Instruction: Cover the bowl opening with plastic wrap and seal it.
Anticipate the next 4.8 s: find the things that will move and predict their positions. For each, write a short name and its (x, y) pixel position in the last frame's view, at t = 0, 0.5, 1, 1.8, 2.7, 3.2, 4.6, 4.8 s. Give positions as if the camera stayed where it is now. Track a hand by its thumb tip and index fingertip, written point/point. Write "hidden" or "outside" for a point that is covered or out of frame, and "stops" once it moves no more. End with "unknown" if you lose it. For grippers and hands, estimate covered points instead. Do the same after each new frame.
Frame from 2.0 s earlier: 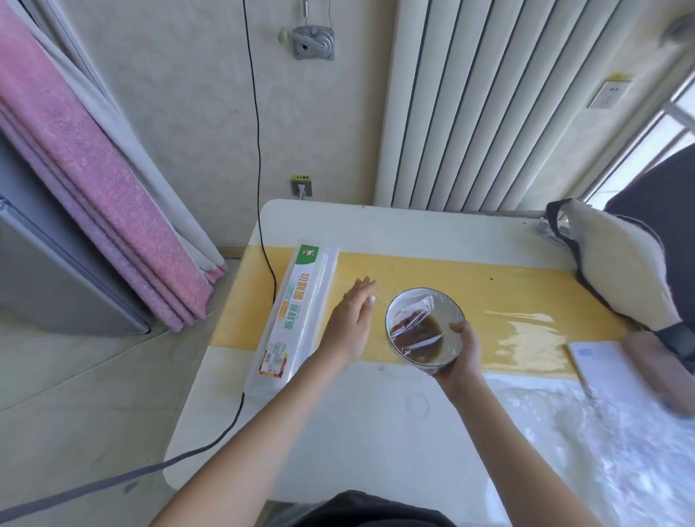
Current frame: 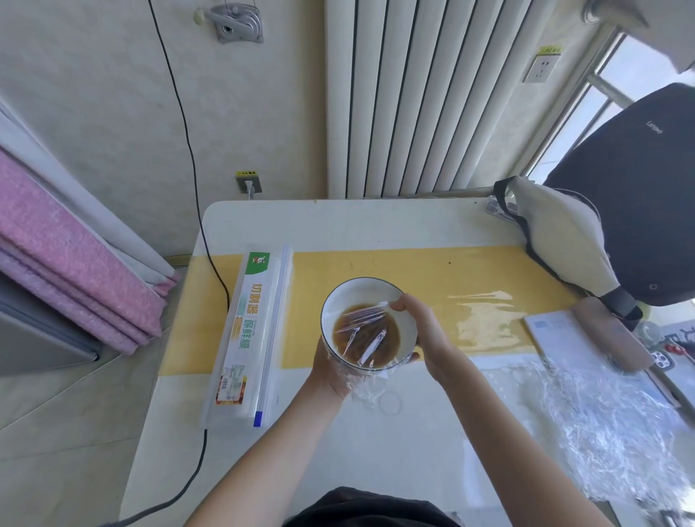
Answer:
white bowl of brown soup: hidden (363, 319) (373, 319) (356, 316) (349, 311) (339, 314) (365, 317) (357, 321)
sheet of clear plastic wrap: hidden (362, 316) (373, 319) (361, 319) (353, 315) (344, 316) (364, 316) (357, 319)

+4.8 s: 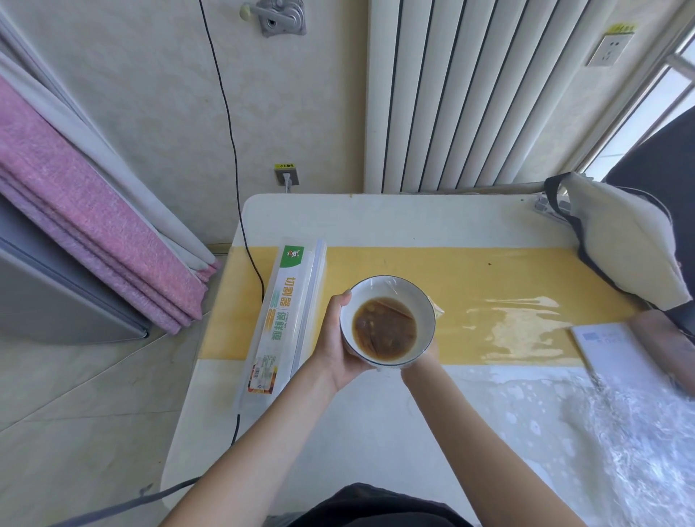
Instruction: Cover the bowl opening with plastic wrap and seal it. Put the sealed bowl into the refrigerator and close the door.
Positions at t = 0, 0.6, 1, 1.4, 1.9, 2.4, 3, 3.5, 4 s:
white bowl of brown soup: (388, 322) (378, 323) (384, 325) (382, 338) (377, 344) (345, 334) (290, 336) (246, 349) (102, 371)
sheet of clear plastic wrap: (388, 319) (378, 321) (384, 325) (382, 338) (377, 344) (345, 334) (289, 334) (245, 347) (101, 368)
left hand: (356, 295)/(385, 303) (348, 295)/(375, 307) (357, 294)/(381, 303) (357, 304)/(379, 317) (356, 313)/(383, 330) (311, 311)/(341, 308) (255, 325)/(278, 314) (178, 346)/(217, 325) (27, 367)/(55, 360)
right hand: (392, 323)/(393, 316) (421, 287)/(429, 315) (396, 310)/(391, 309) (385, 331)/(374, 328) (392, 288)/(373, 311) (364, 275)/(381, 306) (320, 291)/(298, 299) (268, 294)/(247, 305) (136, 315)/(131, 339)

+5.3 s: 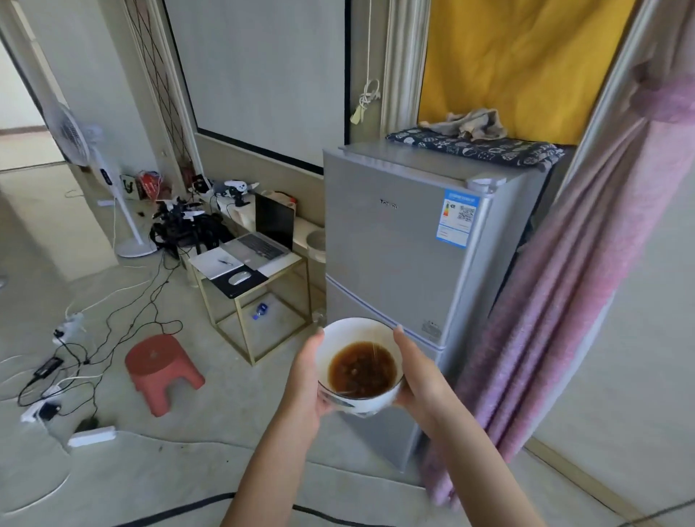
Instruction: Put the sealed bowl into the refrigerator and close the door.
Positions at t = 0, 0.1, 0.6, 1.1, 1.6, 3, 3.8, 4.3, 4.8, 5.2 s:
white bowl of brown soup: (359, 365) (343, 340) (299, 265) (292, 242) (284, 231) (266, 220) (319, 259) (322, 266) (350, 271) (374, 302)
sheet of clear plastic wrap: (359, 360) (343, 335) (300, 261) (292, 239) (284, 228) (267, 217) (320, 257) (323, 264) (351, 270) (376, 300)
silver upper refrigerator door: (396, 248) (396, 248) (396, 248) (395, 238) (395, 242) (287, 214) stops
left hand: (325, 330)/(340, 345) (308, 303)/(321, 318) (267, 228)/(274, 243) (261, 207)/(266, 216) (255, 198)/(259, 205) (257, 201)/(267, 209) (302, 225)/(313, 232) (319, 230)/(324, 244) (341, 235)/(345, 250) (377, 262)/(379, 280)
right hand: (393, 324)/(373, 339) (372, 299)/(357, 313) (311, 225)/(298, 244) (323, 148)/(330, 144) (326, 153)/(342, 149) (244, 201)/(246, 193) (328, 256)/(334, 260) (336, 265)/(333, 264) (359, 272)/(361, 274) (386, 298)/(390, 311)

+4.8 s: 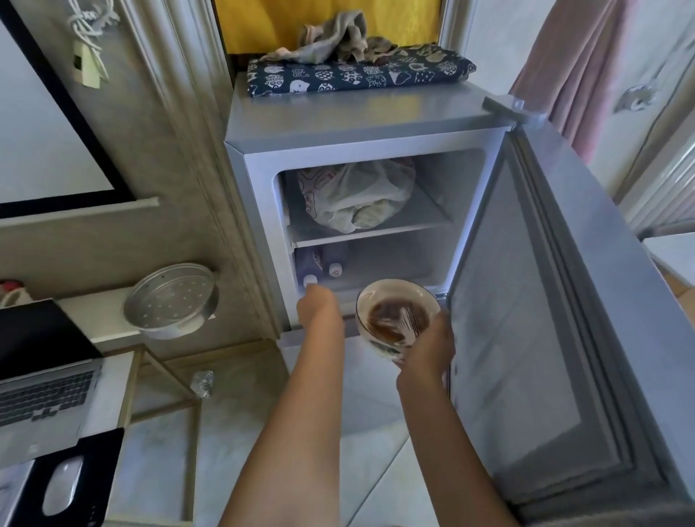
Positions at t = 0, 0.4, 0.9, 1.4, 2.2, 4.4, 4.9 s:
white bowl of brown soup: (396, 317) (431, 320) (400, 276) (382, 264) (377, 267) (394, 252) (394, 252)
sheet of clear plastic wrap: (397, 314) (431, 315) (400, 271) (381, 260) (377, 262) (396, 247) (396, 247)
silver upper refrigerator door: (570, 342) (570, 342) (570, 342) (570, 342) (570, 342) (692, 354) outside
left hand: (314, 281)/(323, 296) (404, 278)/(419, 295) (374, 265)/(381, 272) (366, 252)/(367, 255) (356, 265)/(358, 261) unknown
right hand: (442, 310)/(429, 308) (475, 309)/(461, 317) (429, 256)/(420, 266) (404, 253)/(400, 249) (399, 254)/(390, 252) (559, 162)/(548, 163) outside/(693, 261)

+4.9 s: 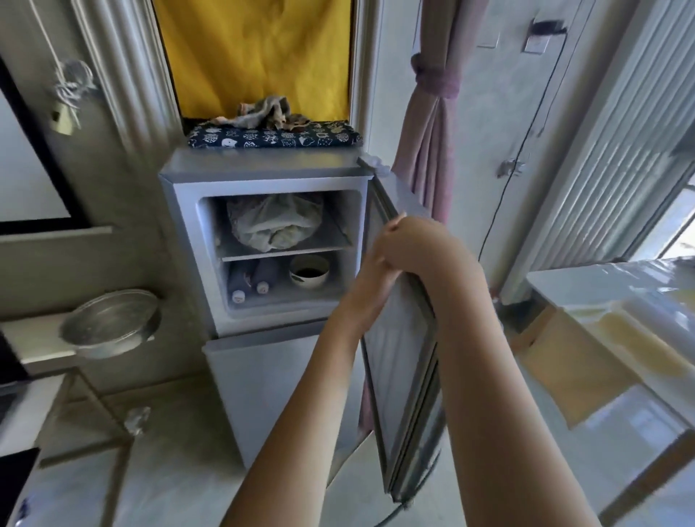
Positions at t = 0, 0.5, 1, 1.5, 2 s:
silver upper refrigerator door: (407, 331) (325, 333) (290, 268) (291, 241) (291, 230)
right hand: (394, 233)/(392, 234) (300, 237)/(295, 253) (213, 220)/(208, 197) (210, 223)/(212, 183) (239, 205)/(208, 187)

